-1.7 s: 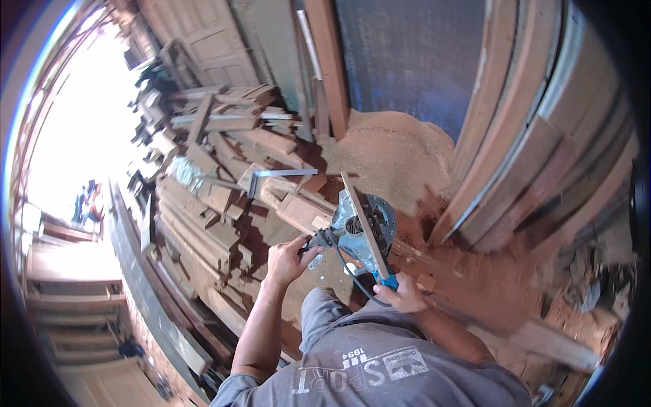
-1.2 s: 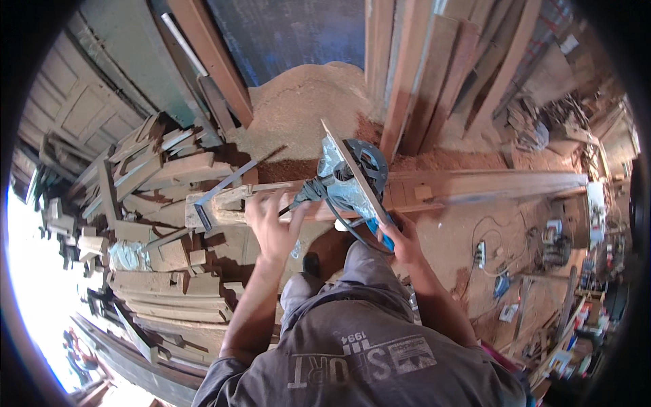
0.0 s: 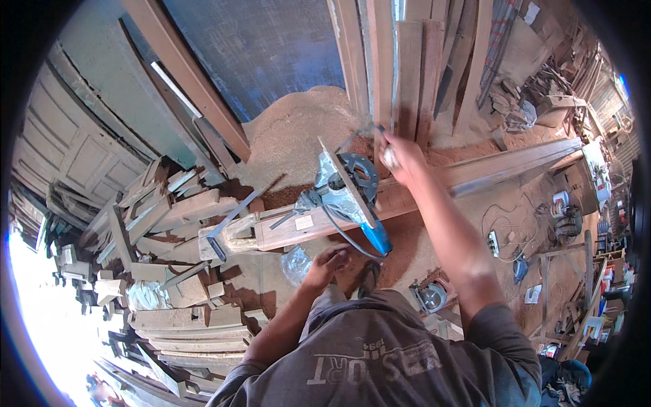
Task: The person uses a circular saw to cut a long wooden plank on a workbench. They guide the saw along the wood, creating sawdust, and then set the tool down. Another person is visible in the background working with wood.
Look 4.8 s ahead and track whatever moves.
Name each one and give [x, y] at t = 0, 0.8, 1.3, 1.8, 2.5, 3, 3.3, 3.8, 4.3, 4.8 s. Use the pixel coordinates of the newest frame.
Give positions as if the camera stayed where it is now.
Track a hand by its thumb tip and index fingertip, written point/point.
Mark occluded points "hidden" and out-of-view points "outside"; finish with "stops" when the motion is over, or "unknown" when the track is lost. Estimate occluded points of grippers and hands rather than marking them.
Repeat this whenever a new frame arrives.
black power cord: [361, 137] [367, 270] [274, 130] [350, 277] [245, 240] [365, 270] [450, 140] [279, 299] [425, 235] [212, 291]
left hand: [342, 254]/[348, 249] [368, 285]/[368, 278] [300, 253]/[301, 253] [348, 288]/[351, 288] [268, 253]/[260, 243] [359, 278]/[363, 279] [325, 269]/[334, 269] [272, 277]/[269, 266] [356, 272]/[365, 275] [257, 306]/[266, 301]
right hand: [384, 132]/[384, 139] [374, 271]/[374, 271] [271, 143]/[273, 151] [362, 275]/[363, 267] [251, 235]/[256, 250] [385, 269]/[386, 266] [456, 143]/[446, 142] [302, 300]/[303, 303] [438, 232]/[437, 226] [231, 273]/[225, 257]

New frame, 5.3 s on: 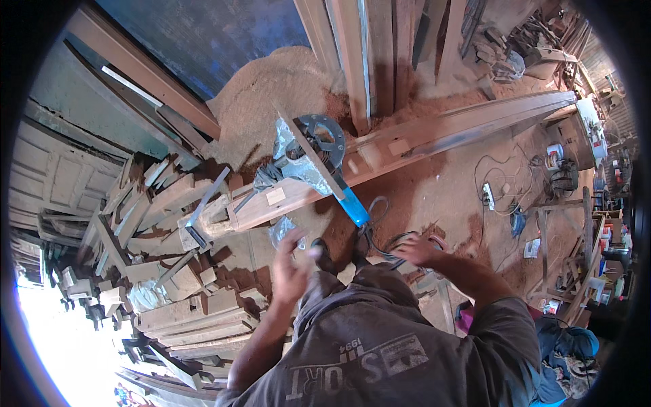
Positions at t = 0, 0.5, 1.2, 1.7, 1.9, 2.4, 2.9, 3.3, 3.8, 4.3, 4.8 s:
blue electric router with wooden fence: [309, 155] [311, 156] [303, 158] [305, 156] [302, 156] [303, 156] [301, 149] [296, 150] [295, 150] [302, 179] [279, 187]
black power cord: [392, 244] [444, 207] stops
left hand: [312, 257]/[296, 238] [339, 225]/[316, 208] [270, 199]/[259, 197] [266, 196]/[258, 200] [266, 197]/[257, 198] [267, 193]/[257, 190] [264, 185]/[252, 191] [254, 177]/[244, 176] [252, 170]/[242, 170] [253, 203]/[247, 193] [226, 218]/[221, 201]
right hand: [406, 258]/[395, 252] [413, 215]/[412, 211] [313, 135]/[314, 138] [341, 144]/[340, 139] [336, 147]/[331, 127] [352, 108]/[333, 117] [342, 96]/[322, 105] [318, 177]/[320, 140] [308, 187]/[310, 149] [383, 120]/[353, 126] [380, 91]/[326, 93]

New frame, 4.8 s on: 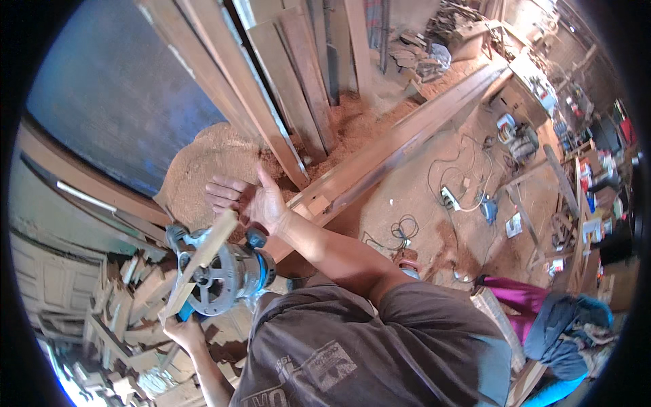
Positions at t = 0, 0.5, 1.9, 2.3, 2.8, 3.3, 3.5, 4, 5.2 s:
blue electric router with wooden fence: [221, 275] [225, 257] [234, 236] [236, 238] [231, 238] [232, 238] [229, 241] [224, 240] [233, 234]
left hand: [187, 311]/[178, 298] [198, 298]/[190, 295] [201, 266]/[197, 265] [200, 265]/[196, 265] [202, 267]/[197, 267] [202, 267]/[198, 268] [203, 268]/[199, 271] [203, 266]/[197, 268] [202, 266]/[197, 264]
right hand: [274, 164]/[230, 183] [249, 176]/[226, 198] [252, 231]/[253, 228] [241, 202]/[248, 197] [252, 269]/[251, 233] [246, 237]/[255, 211] [243, 241]/[248, 215] [247, 267]/[240, 230] [258, 261]/[259, 226]

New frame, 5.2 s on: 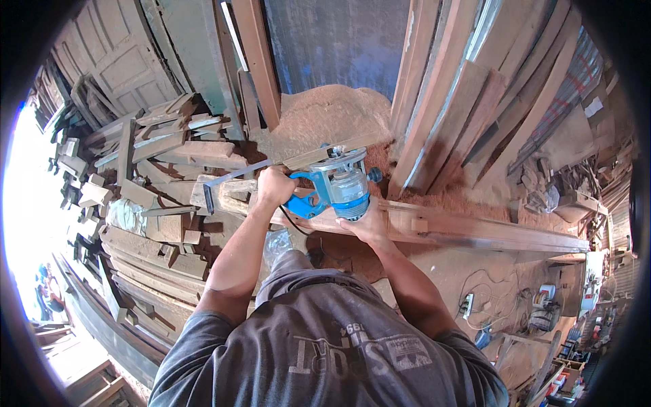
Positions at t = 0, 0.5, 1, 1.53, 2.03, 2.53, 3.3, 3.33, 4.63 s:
blue electric router with wooden fence: [342, 184] [344, 184] [345, 185] [349, 187] [362, 208] [379, 214] [352, 215] [348, 212] [352, 202]
metal try square: [230, 176] [230, 176] [230, 176] [230, 176] [230, 176] [230, 176] [191, 139] [201, 137] [301, 124]
left hand: [295, 181]/[289, 175] [299, 177]/[292, 171] [299, 173]/[296, 169] [307, 170]/[300, 166] [313, 190]/[311, 179] [287, 172]/[287, 150] [243, 142]/[229, 145] [252, 148]/[236, 149] [329, 179]/[319, 169]
right hand: [339, 221]/[362, 198] [354, 211]/[369, 192] [384, 177]/[384, 178] [387, 174]/[381, 181] [390, 236]/[399, 217] [404, 235]/[404, 222] [387, 228]/[387, 223] [386, 226]/[384, 220] [375, 215]/[371, 207]

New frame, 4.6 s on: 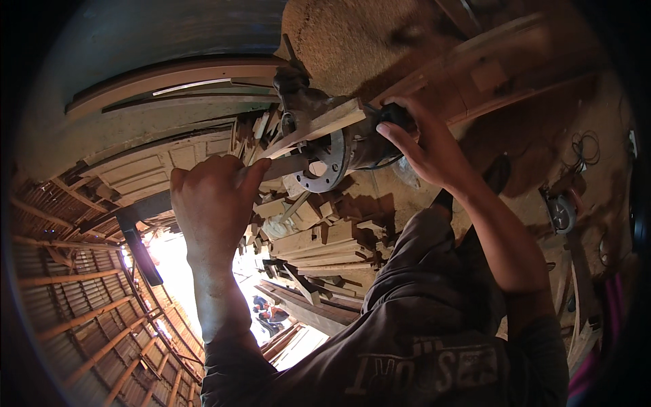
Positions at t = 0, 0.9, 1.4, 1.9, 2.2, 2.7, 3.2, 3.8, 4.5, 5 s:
blue electric router with wooden fence: [328, 142] [326, 142] [348, 126] [395, 115] [388, 113] [357, 119] [362, 116] [309, 145] [313, 142] [342, 129]
metal try square: [168, 201] [165, 202] [263, 173] [312, 149] [274, 175] stops
left hand: [258, 168]/[240, 172] [262, 166]/[238, 169] [252, 154]/[263, 165] [310, 140]/[306, 138] [300, 169]/[290, 134] [326, 149]/[311, 137] [334, 156]/[314, 146] [274, 178]/[260, 142] [308, 108]/[291, 79] [331, 180]/[294, 108]
right hand: [380, 126]/[385, 107] [379, 127]/[384, 109] [410, 116]/[412, 102] [441, 116]/[457, 88] [417, 165]/[430, 122] [378, 161]/[394, 111] [378, 151]/[388, 120] [407, 154]/[421, 147] [472, 55]/[458, 74] [411, 105]/[401, 76]

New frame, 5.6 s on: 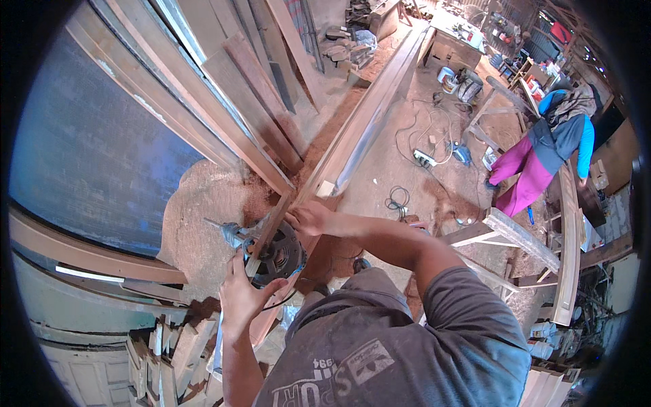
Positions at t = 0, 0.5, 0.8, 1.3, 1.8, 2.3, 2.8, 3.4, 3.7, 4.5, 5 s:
blue electric router with wooden fence: [270, 249] [274, 247] [277, 245] [287, 241] [298, 233] [275, 265] [263, 275] [264, 272] [263, 274] [266, 273] [289, 241]
metal try square: [217, 346] [217, 346] [217, 346] [217, 346] [221, 330] [173, 384] [198, 382] [184, 380] [181, 377] [160, 396] [211, 347]
left hand: [286, 282]/[241, 248] [289, 282]/[240, 246] [289, 282]/[241, 247] [292, 280]/[248, 248] [220, 321]/[220, 324] [183, 325]/[182, 339] [255, 280]/[249, 290] [253, 272]/[251, 282] [255, 269]/[253, 278] [202, 311]/[199, 328] [208, 323]/[211, 328]
right hand: [287, 219]/[289, 218] [293, 217]/[291, 213] [301, 220]/[291, 211] [298, 216]/[292, 206] [304, 212]/[296, 207] [299, 233]/[291, 226] [287, 246]/[288, 238] [285, 249]/[283, 239] [285, 249]/[284, 240] [288, 242]/[283, 233] [300, 220]/[295, 215]

